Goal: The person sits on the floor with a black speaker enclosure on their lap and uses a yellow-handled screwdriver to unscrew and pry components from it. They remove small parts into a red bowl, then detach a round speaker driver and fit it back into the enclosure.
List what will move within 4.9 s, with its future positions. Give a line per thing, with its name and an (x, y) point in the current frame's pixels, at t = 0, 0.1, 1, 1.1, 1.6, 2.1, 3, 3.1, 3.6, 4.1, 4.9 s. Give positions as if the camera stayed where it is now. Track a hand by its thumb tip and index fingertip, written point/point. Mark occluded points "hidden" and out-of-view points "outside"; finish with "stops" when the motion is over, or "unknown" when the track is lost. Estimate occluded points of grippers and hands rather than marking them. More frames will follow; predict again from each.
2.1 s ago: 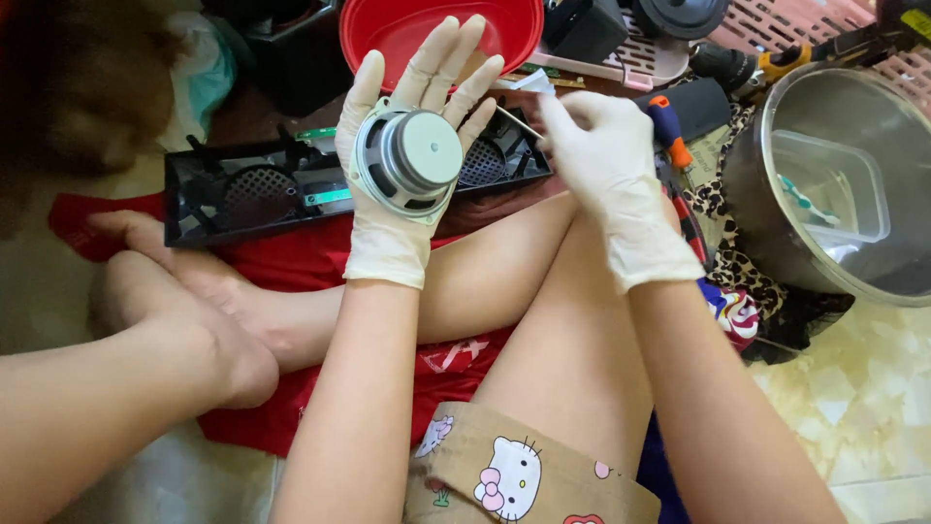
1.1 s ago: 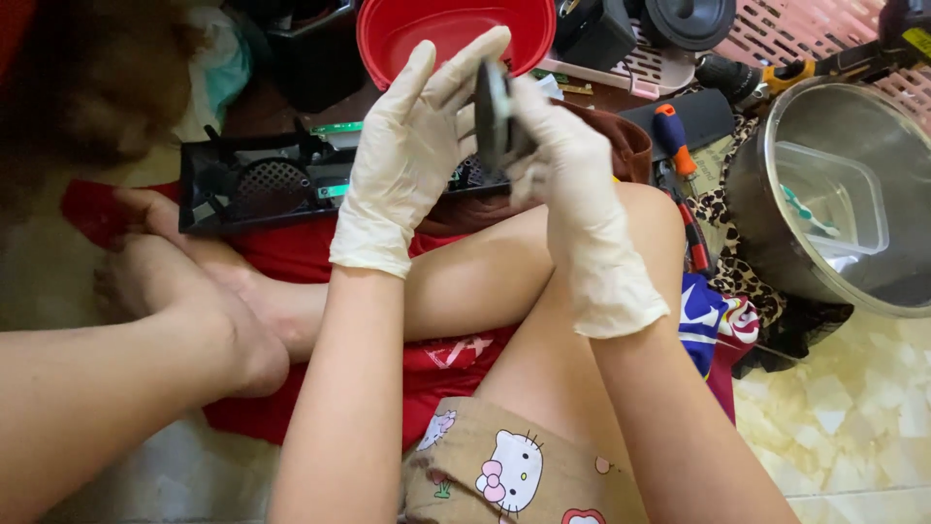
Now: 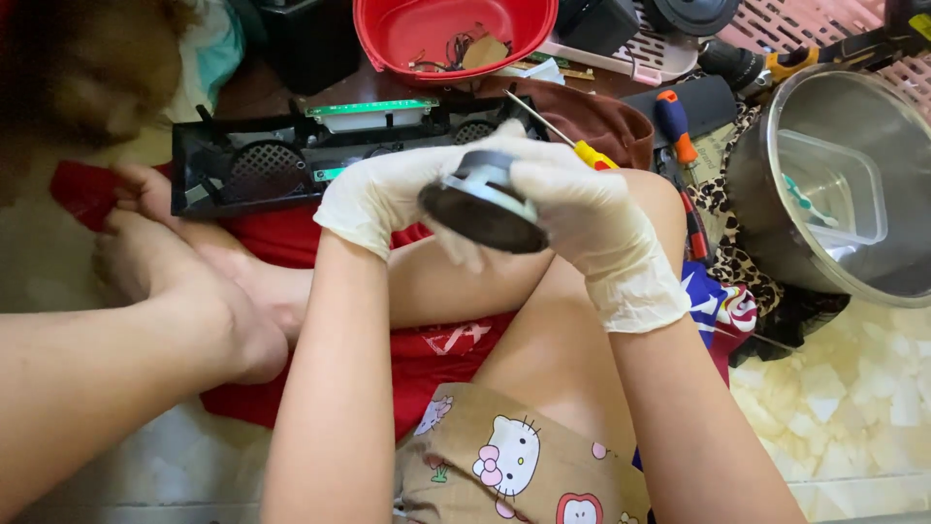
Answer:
round speaker driver: (484, 202) (461, 214) (485, 122) (491, 118) (501, 116) (534, 99) (694, 68) (748, 71) (828, 14) (776, 91) (710, 96)
long black speaker enclosure panel: (356, 150) (356, 150) (362, 159) (366, 159) (372, 162) (371, 135) (529, 77) (579, 74) (627, 35) (583, 72) (510, 64)
left hand: (463, 109)/(497, 133) (461, 125)/(484, 126) (377, 117)/(375, 105) (386, 128)/(380, 106) (430, 211)/(379, 106) (411, 137)/(415, 76) (521, 118)/outside (554, 117)/outside (605, 82)/outside (569, 125)/(631, 10) (512, 126)/outside
right hand: (526, 179)/(489, 156) (481, 195)/(456, 140) (463, 129)/(491, 91) (467, 118)/(495, 88) (474, 116)/(514, 87) (515, 104)/(554, 74) (646, 79)/(739, 16) (701, 75)/(799, 23) (779, 16)/outside (737, 88)/(849, 54) (644, 109)/(772, 39)

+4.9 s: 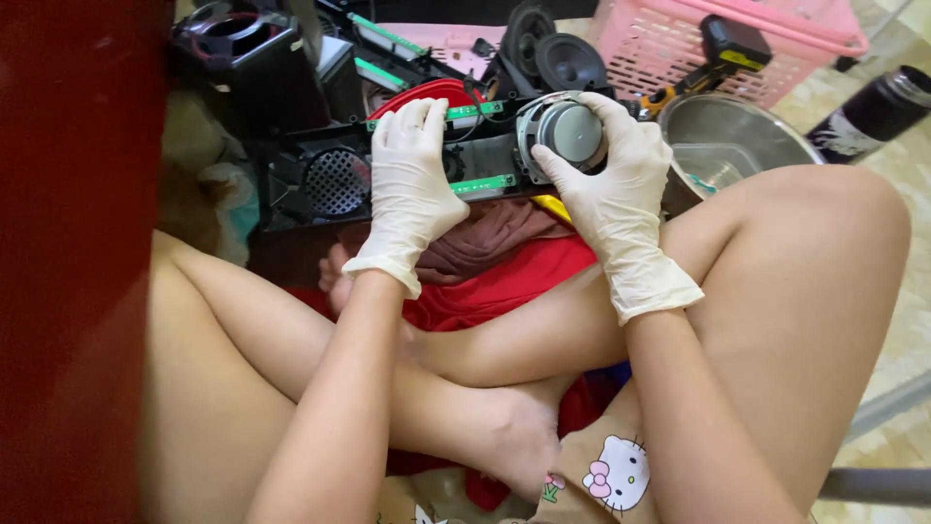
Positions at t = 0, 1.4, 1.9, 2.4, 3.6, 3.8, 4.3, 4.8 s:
round speaker driver: (563, 135) (539, 197) (539, 204) (549, 200) (549, 201) (550, 204) (542, 210) (546, 226)
long black speaker enclosure panel: (433, 163) (434, 245) (445, 256) (445, 256) (445, 256) (445, 256) (445, 256) (443, 266)
left hand: (450, 199)/(448, 98) (452, 264)/(446, 202) (425, 288)/(420, 178) (338, 220)/(347, 206) (293, 223)/(298, 217) (287, 231)/(292, 227) (463, 212)/(437, 197) (493, 291)/(474, 212)
right hand: (530, 157)/(579, 95) (531, 217)/(550, 167) (530, 222)/(543, 175) (537, 216)/(555, 171) (539, 218)/(556, 173) (541, 219)/(562, 173) (533, 229)/(550, 182) (522, 247)/(553, 198)

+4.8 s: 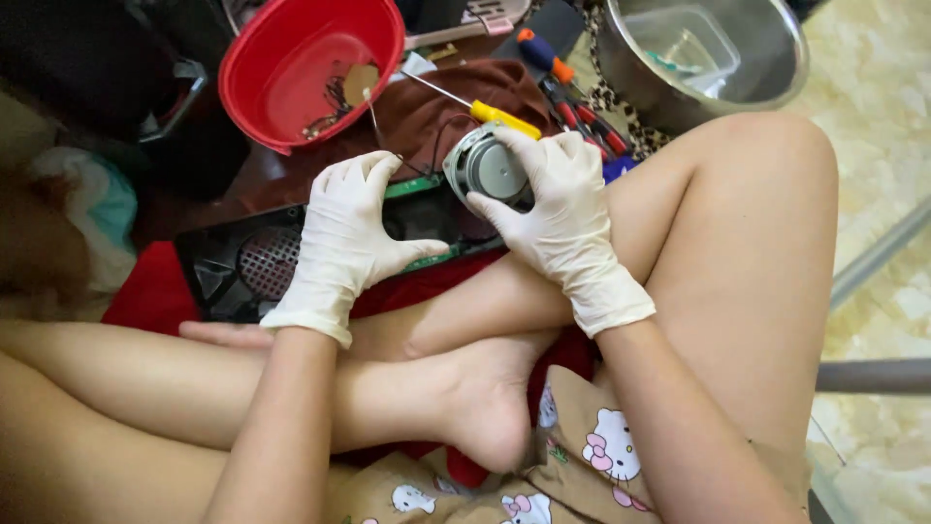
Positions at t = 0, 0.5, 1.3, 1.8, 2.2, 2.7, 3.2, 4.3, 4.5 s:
round speaker driver: (490, 170) (499, 135) (515, 118) (494, 155) (477, 177) (466, 185) (455, 188) (436, 190) (434, 189)
long black speaker enclosure panel: (371, 243) (369, 232) (337, 219) (319, 237) stops
left hand: (442, 254)/(400, 160) (425, 279)/(389, 158) (382, 264)/(354, 148) (431, 84)/(494, 120) (345, 86)/(376, 83) (377, 226)/(370, 188) (320, 185)/(312, 156) (299, 202)/(300, 184) (306, 203)/(313, 189)
right hand: (466, 201)/(494, 133) (481, 159)/(516, 97) (497, 148)/(540, 91) (484, 188)/(507, 122) (475, 209)/(476, 142) (458, 214)/(458, 151) (446, 213)/(447, 155) (458, 207)/(413, 168) (455, 206)/(412, 166)

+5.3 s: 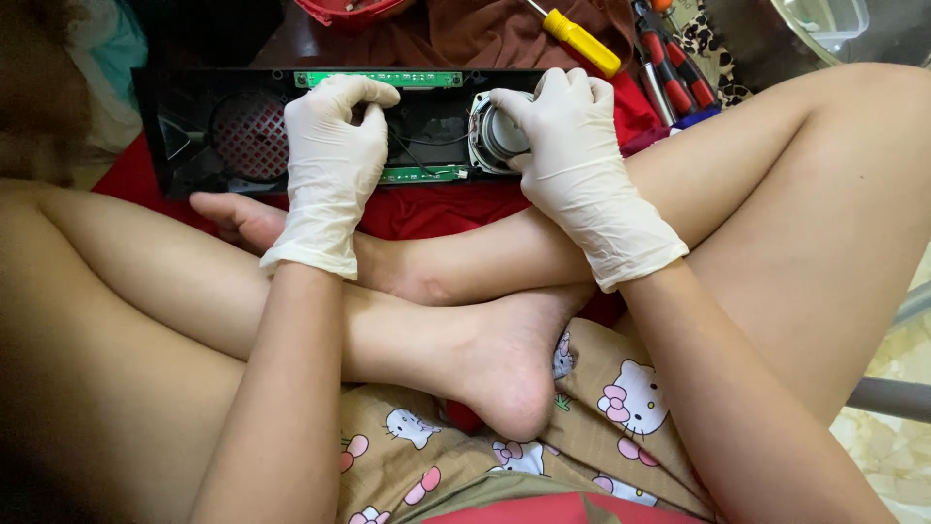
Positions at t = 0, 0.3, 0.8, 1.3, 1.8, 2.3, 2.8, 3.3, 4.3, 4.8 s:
long black speaker enclosure panel: (371, 131) (371, 131) (371, 131) (371, 131) (371, 131) (371, 131) (371, 131) (409, 123) (338, 31) (350, 46)
brown cloth: (502, 33) (502, 33) (502, 33) (502, 33) (502, 33) (502, 33) (502, 33) (502, 33) outside outside
left hand: (374, 109)/(393, 95) (372, 109)/(390, 93) (365, 110)/(385, 93) (363, 109)/(383, 91) (362, 114)/(382, 97) (390, 127)/(403, 118) (424, 201)/(433, 52) (431, 170)/(445, 57) (376, 102)/outside (378, 117)/outside
right hand: (519, 153)/(491, 92) (516, 154)/(487, 92) (508, 159)/(475, 97) (507, 154)/(476, 92) (504, 161)/(472, 81) (613, 92)/(602, 72) (625, 89)/(624, 64) (619, 96)/(621, 75) (551, 19)/(548, 32) outside

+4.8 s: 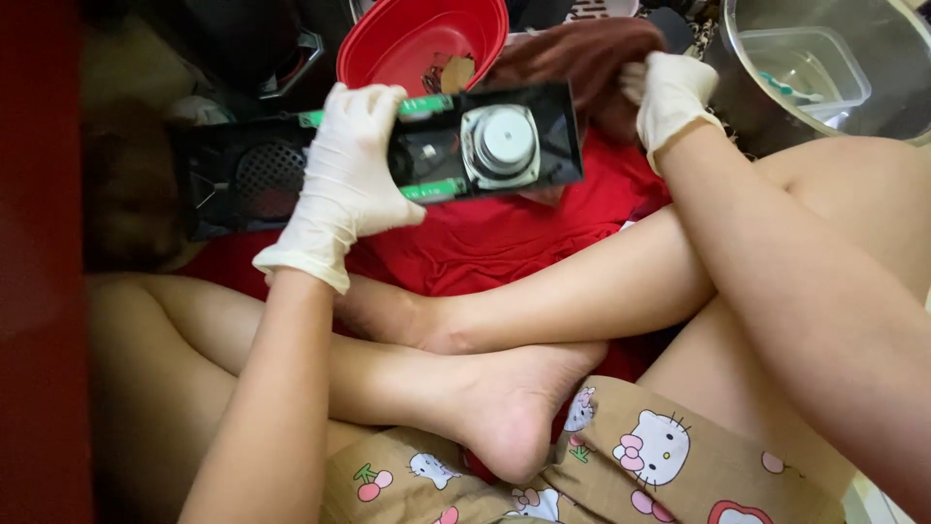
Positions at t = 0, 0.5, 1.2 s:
round speaker driver: (499, 146) (499, 146) (493, 179)
long black speaker enclosure panel: (381, 157) (402, 199) (413, 203)
brown cloth: (582, 65) (596, 78) (596, 78)
left hand: (414, 202)/(405, 92) (435, 236)/(428, 144) (445, 233)/(428, 142)
right hand: (644, 52)/(633, 52) (686, 66)/(693, 2) (514, 191)/(541, 147)

